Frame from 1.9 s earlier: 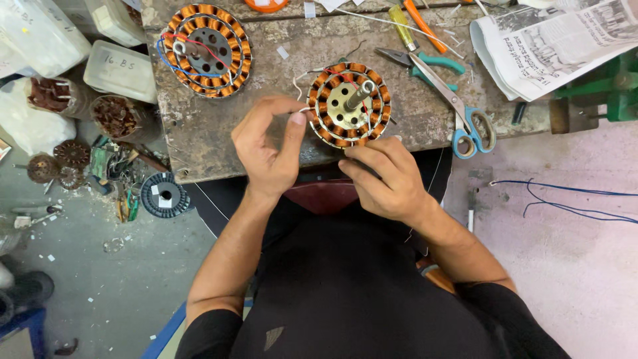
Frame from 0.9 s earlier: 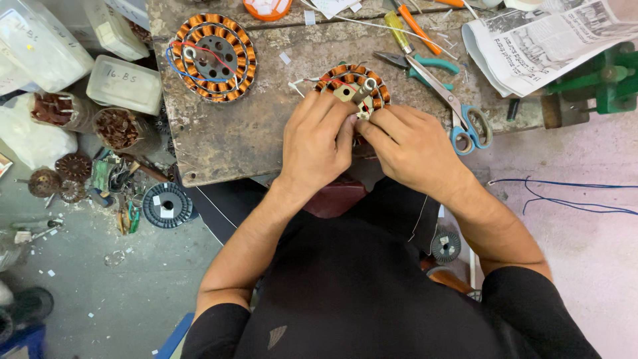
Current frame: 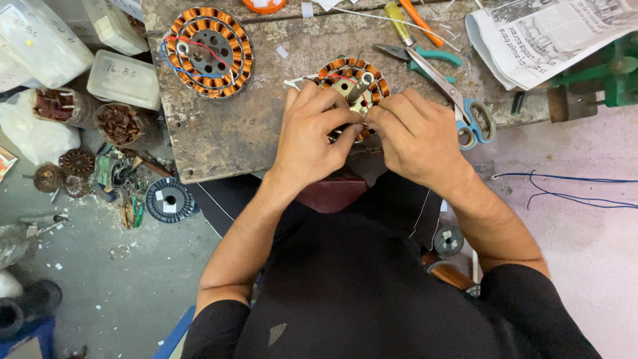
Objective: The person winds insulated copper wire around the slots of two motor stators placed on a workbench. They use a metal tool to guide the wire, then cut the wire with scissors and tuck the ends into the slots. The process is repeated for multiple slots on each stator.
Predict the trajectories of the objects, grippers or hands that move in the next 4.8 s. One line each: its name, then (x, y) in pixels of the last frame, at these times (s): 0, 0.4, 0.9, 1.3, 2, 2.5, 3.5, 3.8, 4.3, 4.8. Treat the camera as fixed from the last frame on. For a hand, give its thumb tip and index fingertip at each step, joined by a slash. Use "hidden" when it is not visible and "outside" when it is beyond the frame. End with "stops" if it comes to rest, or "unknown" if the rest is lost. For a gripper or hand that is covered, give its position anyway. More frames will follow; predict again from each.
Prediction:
copper-wound stator with brass-coloured hub: (351, 99) (349, 101) (347, 102) (346, 101) (347, 102) (345, 101) (332, 103) stops
left hand: (355, 129)/(358, 122) (351, 129)/(353, 123) (347, 125)/(345, 118) (350, 129)/(350, 124) (354, 131)/(352, 124) (357, 131)/(354, 124) (347, 134)/(343, 125) (346, 134)/(342, 125) stops
right hand: (376, 124)/(374, 114) (369, 120)/(369, 111) (369, 119)/(369, 111) (367, 117)/(366, 109) (366, 115)/(364, 108) (365, 111)/(365, 106) (384, 135)/(367, 125) (368, 137)/(367, 127) (363, 130)/(364, 128) (359, 119)/(359, 115)

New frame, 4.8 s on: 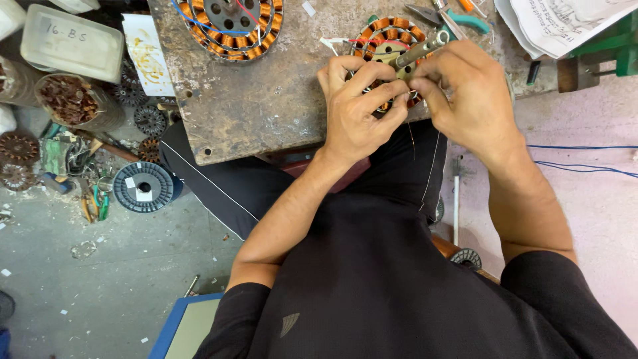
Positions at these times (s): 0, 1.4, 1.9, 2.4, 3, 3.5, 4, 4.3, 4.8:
right hand: (418, 84)/(423, 79) (419, 99)/(425, 95) (419, 96)/(426, 92) (421, 100)/(427, 94) (418, 102)/(422, 95) (419, 96)/(424, 91) (420, 98)/(423, 92) (416, 84)/(421, 81) (421, 96)/(427, 89)

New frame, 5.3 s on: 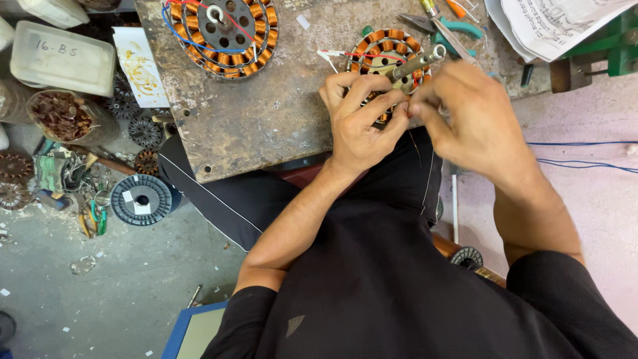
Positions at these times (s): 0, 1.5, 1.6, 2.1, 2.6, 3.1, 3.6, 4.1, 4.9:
copper-wound stator with brass-coloured hub: (389, 75) (404, 74) (404, 75) (401, 77) (401, 77) (400, 78) (398, 78) (427, 49) (427, 49)
blue-handled scissors: (469, 60) (523, 95) (541, 109) (487, 168) (492, 161) (484, 162) (471, 161) (498, 66) (533, 61)
left hand: (403, 107)/(401, 96) (416, 102)/(421, 95) (416, 103)/(421, 96) (412, 106)/(415, 97) (412, 106)/(416, 97) (410, 107)/(413, 98) (411, 107)/(413, 98) (395, 138)/(390, 142) (418, 175)/(422, 171)
right hand: (420, 106)/(425, 100) (502, 127)/(504, 106) (513, 157)/(496, 135) (501, 189)/(460, 210) (498, 182)/(462, 199) (493, 186)/(460, 200) (488, 181)/(460, 198) (487, 103)/(495, 90) (424, 191)/(425, 190)

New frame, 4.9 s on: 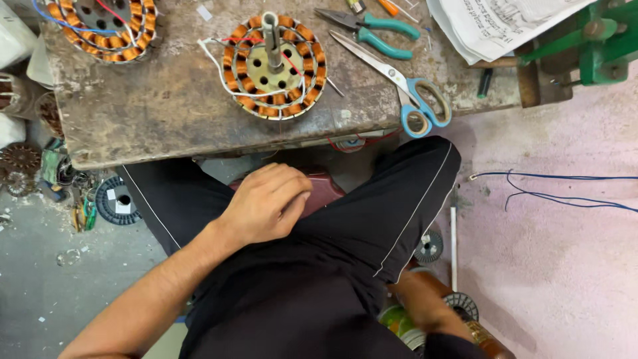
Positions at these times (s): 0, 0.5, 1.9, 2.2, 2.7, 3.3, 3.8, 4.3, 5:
copper-wound stator with brass-coloured hub: (274, 68) (274, 68) (274, 68) (274, 68) (274, 68) (274, 68) (244, 50) (234, 44) (259, 58)
left hand: (304, 197)/(305, 192) (282, 222)/(283, 215) (247, 227)/(247, 220) (247, 225)/(248, 219) (242, 222)/(243, 214) (195, 51)/(186, 18) (222, 42)/(208, 1) (171, 24)/outside (237, 37)/(218, 31)
right hand: (399, 228)/(399, 226) (404, 212)/(404, 209) (403, 221)/(403, 217) (403, 230)/(403, 226) (408, 225)/(408, 219) (418, 195)/(417, 185) (301, 44)/(279, 13) outside (308, 39)/(281, 18)

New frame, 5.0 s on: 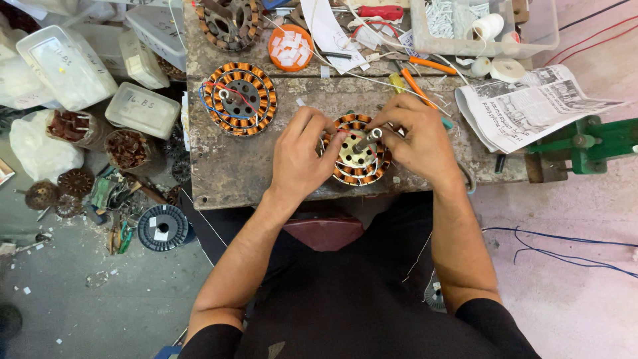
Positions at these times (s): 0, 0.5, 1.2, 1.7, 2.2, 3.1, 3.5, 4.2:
left hand: (342, 135)/(331, 131) (352, 146)/(348, 135) (326, 172)/(329, 160) (340, 196)/(352, 182) (348, 204)/(359, 191) (366, 182)/(369, 173) (362, 182)/(364, 171) (365, 184)/(366, 177)
right hand: (383, 136)/(370, 124) (373, 134)/(361, 115) (357, 178)/(354, 170) (356, 194)/(360, 187) (369, 204)/(372, 204) (386, 178)/(383, 170) (377, 175)/(382, 165) (378, 173)/(382, 168)

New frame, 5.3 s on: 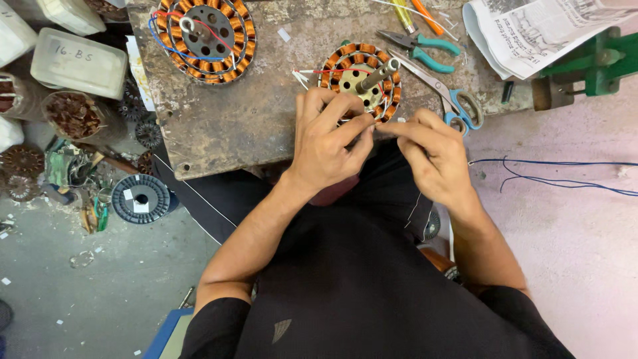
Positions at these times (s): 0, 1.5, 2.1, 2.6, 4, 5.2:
copper-wound stator with brass-coloured hub: (360, 87) (347, 86) (345, 85) (343, 84) stops
left hand: (371, 129)/(370, 121) (360, 131)/(362, 120) (357, 129)/(359, 120) (356, 130)/(358, 120) (356, 129)/(357, 119) (361, 127)/(355, 120)
right hand: (403, 142)/(385, 127) (375, 135)/(379, 130) (372, 131)/(377, 125) (375, 124)/(380, 120) stops

